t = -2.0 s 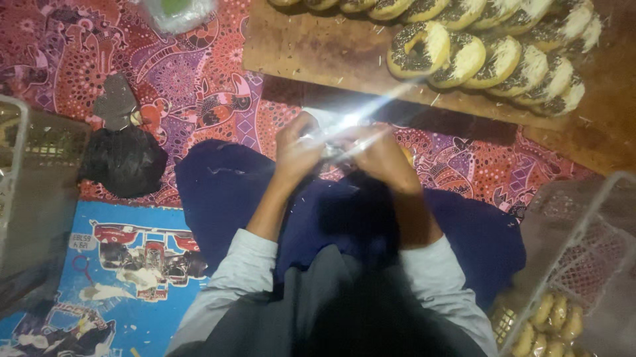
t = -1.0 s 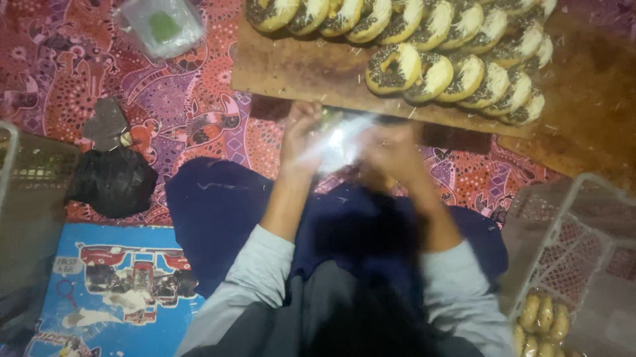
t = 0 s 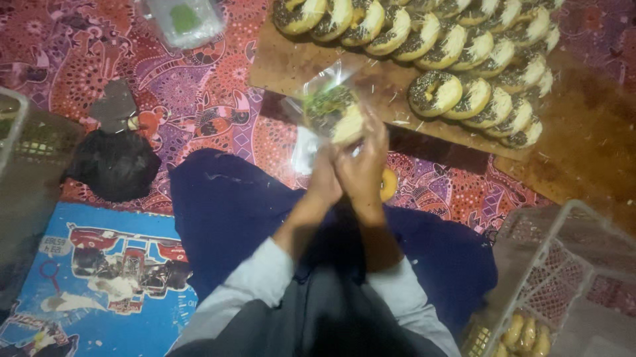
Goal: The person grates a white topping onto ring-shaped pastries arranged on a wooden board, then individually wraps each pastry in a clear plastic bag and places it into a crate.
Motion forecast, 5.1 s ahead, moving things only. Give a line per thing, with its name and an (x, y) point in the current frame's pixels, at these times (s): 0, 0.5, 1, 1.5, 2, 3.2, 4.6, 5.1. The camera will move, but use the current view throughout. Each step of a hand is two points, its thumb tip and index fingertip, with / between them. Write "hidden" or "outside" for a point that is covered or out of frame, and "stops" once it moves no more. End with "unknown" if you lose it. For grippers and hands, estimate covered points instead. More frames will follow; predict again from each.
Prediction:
ring pastry with chocolate and white topping: (335, 114) (267, 176) (208, 258) (216, 240) (242, 213) (390, 183) (398, 189) (398, 189)
ring pastry with chocolate and white topping: (435, 94) (435, 94) (435, 94) (435, 94) (435, 94) (435, 94) (435, 94) (406, 164)
clear plastic bag with green label: (328, 104) (275, 166) (227, 241) (234, 227) (250, 204) (388, 183) (395, 190) (395, 190)
clear plastic bag with green label: hidden hidden (303, 174) (303, 174) (303, 174) (342, 167) (364, 141) (337, 117)
left hand: (323, 138)/(329, 119) (298, 206)/(294, 185) (220, 215)/(226, 207) (229, 219)/(236, 211) (238, 232)/(234, 220) (341, 160)/(338, 152) (360, 124)/(356, 108) (310, 105)/(330, 91)
right hand: (331, 148)/(363, 111) (301, 181)/(304, 154) (226, 228)/(219, 218) (259, 210)/(249, 193) (272, 224)/(268, 196) (402, 177)/(404, 173) (401, 152)/(418, 145) (391, 175)/(416, 142)

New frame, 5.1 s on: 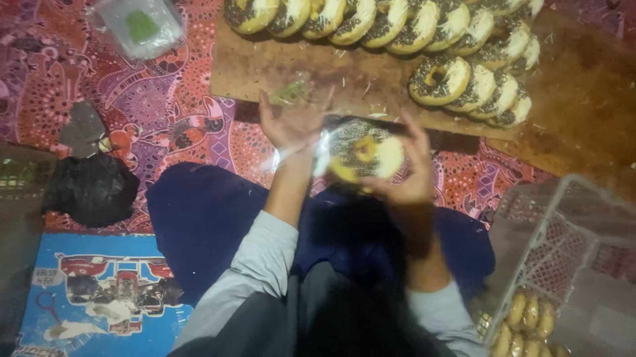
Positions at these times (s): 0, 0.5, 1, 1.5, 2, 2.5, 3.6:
ring pastry with chocolate and white topping: (366, 156) (323, 111) (230, 197) (192, 266) (218, 227) (198, 229) (361, 203)
clear plastic bag with green label: (296, 104) (320, 114) (235, 192) (198, 259) (221, 221) (202, 227) (359, 201)
left hand: (264, 95)/(286, 75) (337, 163)/(307, 138) (218, 209)/(221, 201) (190, 232)/(190, 223) (175, 230)/(162, 218) (168, 240)/(173, 241) (332, 208)/(329, 209)
right hand: (355, 166)/(378, 127) (328, 140)/(352, 99) (254, 200)/(254, 184) (186, 238)/(170, 224) (235, 225)/(228, 210) (234, 196)/(243, 206) (372, 190)/(369, 179)

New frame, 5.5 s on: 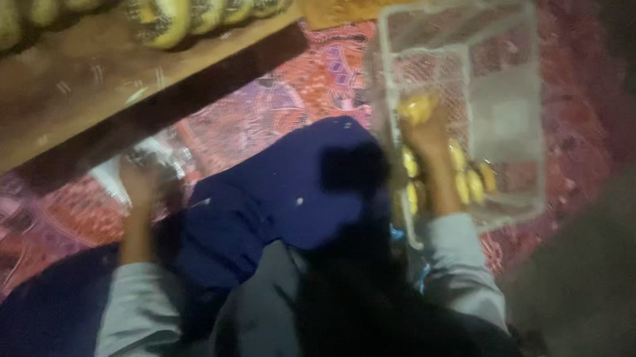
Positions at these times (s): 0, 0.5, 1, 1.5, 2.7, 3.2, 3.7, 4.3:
ring pastry with chocolate and white topping: (415, 107) (374, 114) (374, 114) (374, 114) hidden hidden hidden hidden
ring pastry with chocolate and white topping: (423, 105) (375, 110) stops
ring pastry with chocolate and white topping: (159, 20) (159, 20) (159, 20) (159, 20) (112, 85) (19, 142) outside outside
clear plastic bag with green label: (415, 107) (374, 114) (374, 114) (374, 114) hidden hidden hidden hidden
clear plastic bag with green label: (423, 105) (375, 110) stops
clear plastic bag with green label: (139, 169) (109, 203) (113, 194) (40, 225) outside outside outside outside
left hand: (158, 162)/(137, 156) (108, 186)/(102, 186) (91, 205)/(82, 201) outside outside outside outside outside
right hand: (391, 126)/(405, 104) (422, 133)/(420, 130) (255, 154)/(247, 125) (50, 219)/(30, 198) (34, 152)/(25, 75) outside outside outside

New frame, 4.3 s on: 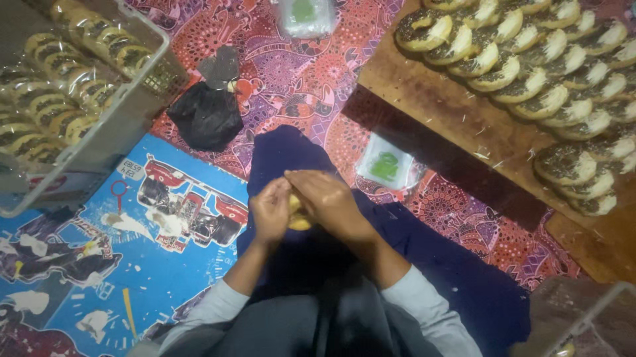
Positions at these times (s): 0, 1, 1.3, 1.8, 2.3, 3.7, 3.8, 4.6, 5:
ring pastry with chocolate and white topping: (298, 211) (304, 211) (312, 218) (306, 183) (435, 200) (437, 212) stops
ring pastry with chocolate and white topping: (564, 165) (564, 165) (564, 165) (564, 165) (564, 165) (564, 165) (564, 165) (481, 159) (465, 138)
clear plastic bag with green label: (298, 208) (305, 204) (313, 214) (310, 184) (439, 198) (434, 214) stops
clear plastic bag with green label: (386, 164) (386, 164) (386, 164) (386, 164) (395, 170) (485, 151) (482, 155) (464, 128) (489, 128)
left hand: (288, 184)/(293, 178) (253, 193)/(253, 187) (281, 200)/(288, 198) (286, 193)/(286, 199) (391, 154)/(389, 151) (461, 153)/(456, 130) (458, 141)/(457, 127) (431, 111)/(448, 111) (455, 128)/(462, 122)
right hand: (298, 190)/(294, 177) (326, 201)/(319, 192) (323, 185)/(318, 187) (330, 185)/(336, 191) (442, 193)/(455, 191) (457, 183)/(463, 170) (484, 179)/(494, 166) (479, 182)/(520, 153) (464, 156)/(506, 139)

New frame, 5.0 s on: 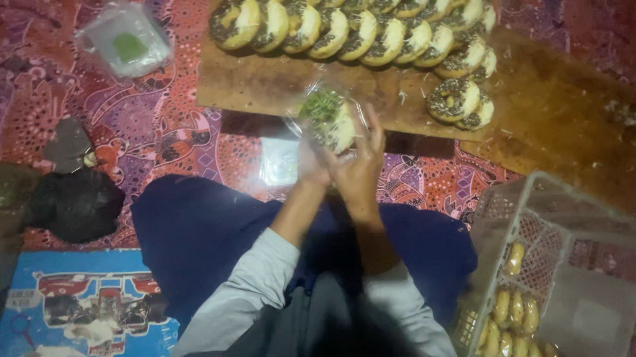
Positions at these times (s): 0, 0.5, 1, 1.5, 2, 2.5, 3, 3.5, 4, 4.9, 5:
ring pastry with chocolate and white topping: (327, 121) (266, 172) (185, 296) (193, 285) (206, 268) (190, 256) (356, 180) (367, 188) (352, 195) (355, 191) (355, 190)
clear plastic bag with green label: (323, 113) (268, 167) (188, 286) (195, 272) (207, 264) (192, 255) (354, 180) (367, 188) (350, 195) (353, 191) (354, 191)
clear plastic bag with green label: (281, 162) (281, 162) (281, 162) (281, 162) (281, 162) (281, 162) (281, 162) (300, 173) (302, 181) stops
left hand: (308, 118)/(324, 104) (289, 211)/(281, 186) (170, 261)/(172, 255) (172, 269)/(177, 260) (171, 257)/(188, 242) (165, 270)/(172, 281) (301, 165)/(296, 153) (306, 171)/(297, 158) (289, 180)/(288, 173) (289, 184)/(288, 176) (303, 183)/(303, 174)
right hand: (325, 145)/(348, 115) (294, 184)/(299, 162) (175, 278)/(178, 272) (211, 225)/(205, 207) (227, 238)/(212, 236) (228, 236)/(237, 241) (368, 165)/(370, 163) (315, 164)/(319, 162) (358, 163)/(367, 162) (330, 180)/(331, 166) (328, 190)/(327, 179)

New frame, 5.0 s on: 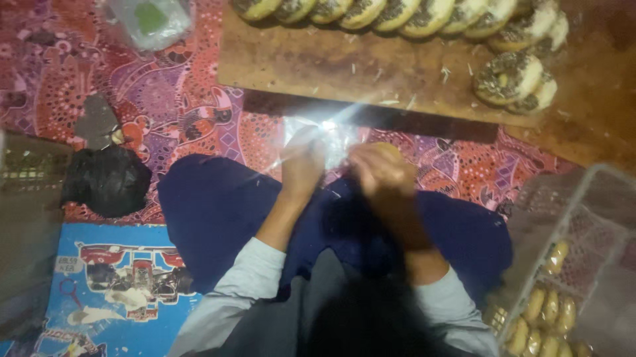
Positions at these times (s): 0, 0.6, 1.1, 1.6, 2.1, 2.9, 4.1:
ring pastry with chocolate and white topping: (508, 78) (508, 78) (445, 122) (370, 92) (257, 189) (206, 225) (278, 188)
clear plastic bag with green label: (320, 142) (368, 90) (336, 81) (363, 83) (264, 182) (219, 207) (275, 187)
left hand: (323, 143)/(323, 133) (348, 82)/(360, 75) (317, 62)/(337, 55) (377, 112)/(364, 90) (242, 188)/(245, 183) (194, 220)/(196, 207) (261, 208)/(260, 215)
right hand: (352, 151)/(353, 139) (457, 102)/(488, 76) (435, 144)/(468, 92) (366, 123)/(405, 80) (279, 184)/(277, 171) (260, 189)/(259, 172) (307, 169)/(306, 163)

